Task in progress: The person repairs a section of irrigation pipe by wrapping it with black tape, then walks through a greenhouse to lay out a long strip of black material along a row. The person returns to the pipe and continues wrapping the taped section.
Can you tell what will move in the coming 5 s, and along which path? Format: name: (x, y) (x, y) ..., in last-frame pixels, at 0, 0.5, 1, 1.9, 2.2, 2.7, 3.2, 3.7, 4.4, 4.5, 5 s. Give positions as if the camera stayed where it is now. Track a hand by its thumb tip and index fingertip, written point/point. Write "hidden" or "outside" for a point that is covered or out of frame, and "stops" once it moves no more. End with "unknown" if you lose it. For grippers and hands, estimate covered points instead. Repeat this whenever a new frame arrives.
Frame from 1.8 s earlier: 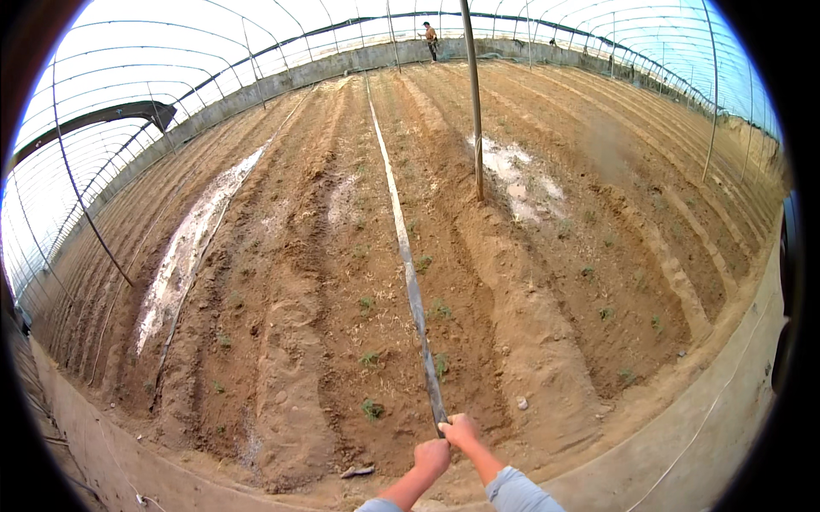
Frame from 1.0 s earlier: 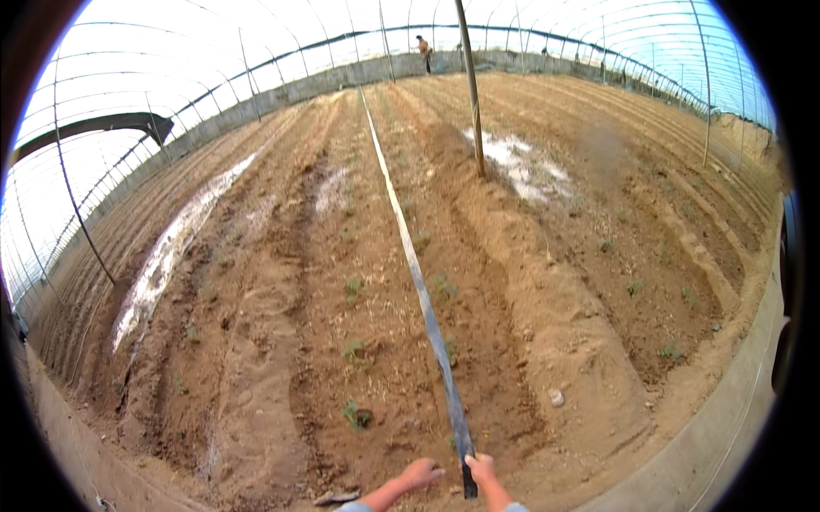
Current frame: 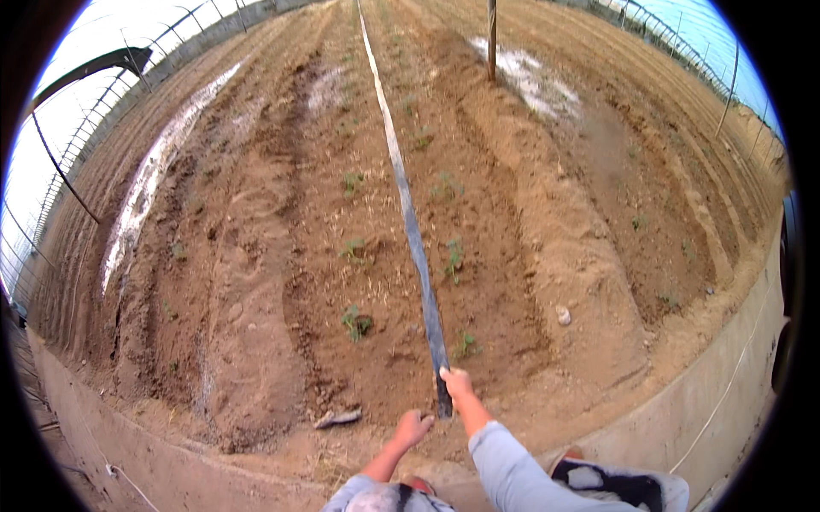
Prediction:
long flat black irrigation tape: (405, 198) (414, 262) (389, 124) stops
left hand: (432, 418)/(431, 421) (426, 427)/(428, 428) (421, 427)/(422, 426) outside outside outside (700, 358)/(688, 359) (767, 301)/(758, 302) unknown
right hand: (441, 369)/(437, 374) (433, 377)/(432, 380) (441, 376)/(448, 379) (620, 492)/(616, 489) (661, 487)/(656, 482) unknown

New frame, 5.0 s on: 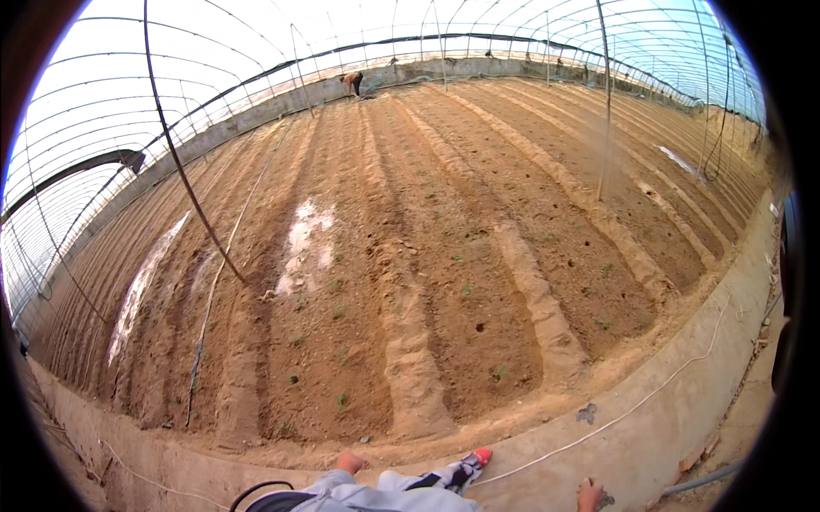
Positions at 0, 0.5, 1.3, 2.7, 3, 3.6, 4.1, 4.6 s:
left hand: (365, 461)/(360, 463) (546, 361)/(541, 364) (530, 390)/(527, 395) (467, 213)/(467, 217) (481, 171)/(480, 174) (448, 180)/(449, 181) (433, 143)/(433, 146) (420, 137)/(420, 139)
right hand: (585, 482)/(581, 484) (581, 493)/(578, 494) (675, 410)/(673, 413) (559, 226)/(562, 230) (567, 228)/(572, 232) (500, 141)/(501, 143) (493, 154)/(495, 156) (451, 120)/(451, 122)

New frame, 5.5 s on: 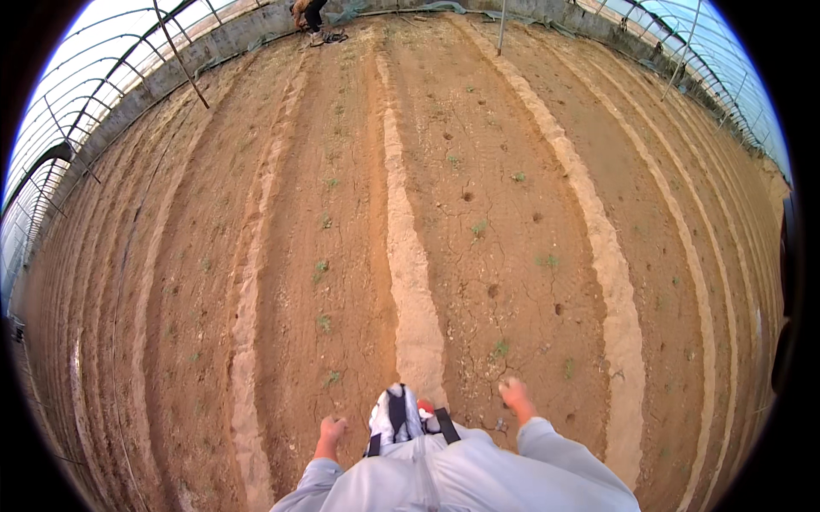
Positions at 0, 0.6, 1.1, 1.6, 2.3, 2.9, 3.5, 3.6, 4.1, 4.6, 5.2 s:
left hand: (353, 414)/(353, 416) (360, 235)/(362, 238) (362, 169)/(360, 175) (350, 118)/(351, 121) (360, 66)/(359, 69) (369, 26)/(369, 29) (366, 25)/(366, 27) (363, 23)/(363, 24) (377, 1)/(376, 2) outside outside
right hand: (510, 391)/(513, 389) (505, 288)/(510, 290) (477, 168)/(483, 172) (432, 88)/(435, 91) (434, 63)/(437, 67) (434, 45)/(437, 47) (420, 22)/(422, 25) (412, 7)/(413, 9) (419, 17)/(422, 18) (411, 2)/(412, 4) outside

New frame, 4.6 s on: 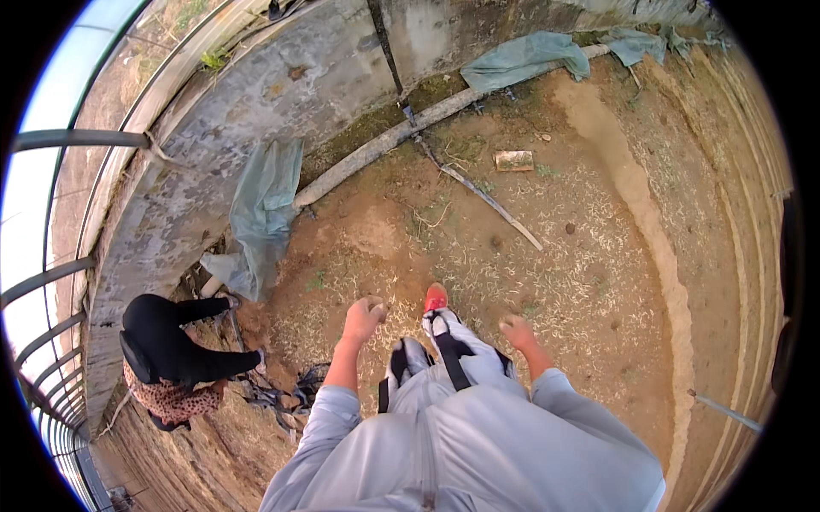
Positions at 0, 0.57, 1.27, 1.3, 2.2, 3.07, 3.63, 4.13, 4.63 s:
short dusty hose piece: (491, 202) (491, 202) (491, 202) (491, 202) (491, 202) (468, 195) (463, 198) (471, 209) (503, 274)
left hand: (380, 306)/(379, 304) (333, 158)/(333, 162) (396, 131)/(392, 126) (401, 129)/(396, 123) (410, 127)/(407, 119) (415, 141)/(422, 137) (419, 147)/(426, 141) (421, 149)/(426, 146) (417, 142)/(420, 138)
right hand: (502, 326)/(505, 323) (451, 229)/(451, 235) (414, 149)/(406, 148) (416, 147)/(407, 146) (415, 143)/(413, 149) (420, 148)/(425, 155) (422, 152)/(427, 149) (431, 167)/(434, 165) (471, 210)/(473, 211)

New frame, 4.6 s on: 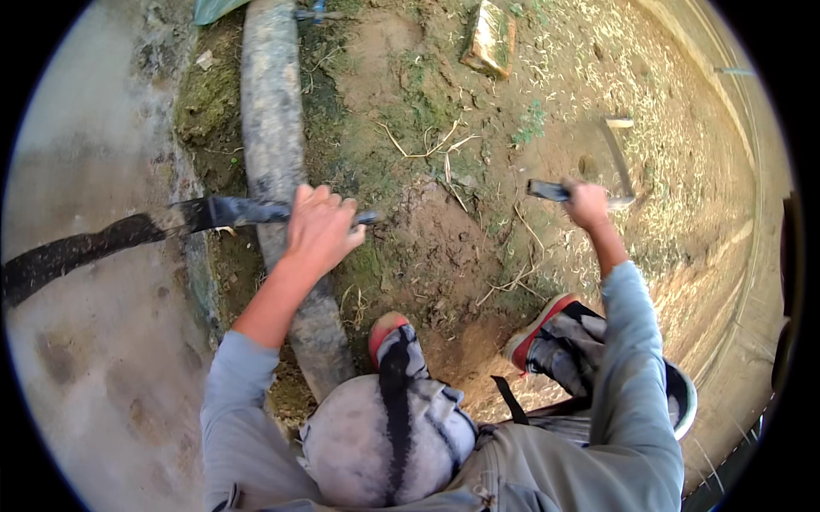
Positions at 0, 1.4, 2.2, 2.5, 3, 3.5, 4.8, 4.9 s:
short dusty hose piece: (618, 186) outside hidden hidden hidden hidden hidden hidden
left hand: (361, 229)/(350, 213) outside unknown

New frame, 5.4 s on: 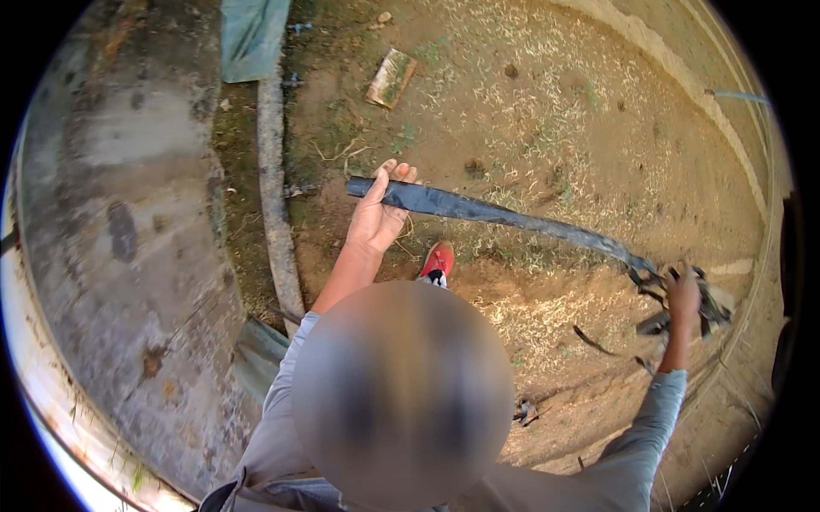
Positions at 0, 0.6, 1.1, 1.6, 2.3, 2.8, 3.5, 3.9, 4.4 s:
tangled bundle of black irrigation tape: (685, 302) (539, 223) (520, 226) (506, 226) (494, 224) (527, 225) (508, 218) (515, 221) (515, 223)
left hand: (381, 169)/(391, 163) (347, 193)/(344, 183) (297, 183)/(301, 179) (281, 183)/(293, 181) (283, 184)/(296, 182) (283, 184)/(295, 181) (285, 185)/(295, 181) (284, 186)/(295, 184) (299, 187)/(297, 182)
right hand: (663, 278)/(680, 266) (359, 195)/(362, 185) (352, 195)/(357, 186) (331, 191)/(327, 181) (326, 189)/(322, 180) (313, 187)/(314, 184) (313, 192)/(315, 182) (306, 205)/(309, 201) (323, 217)/(325, 210)

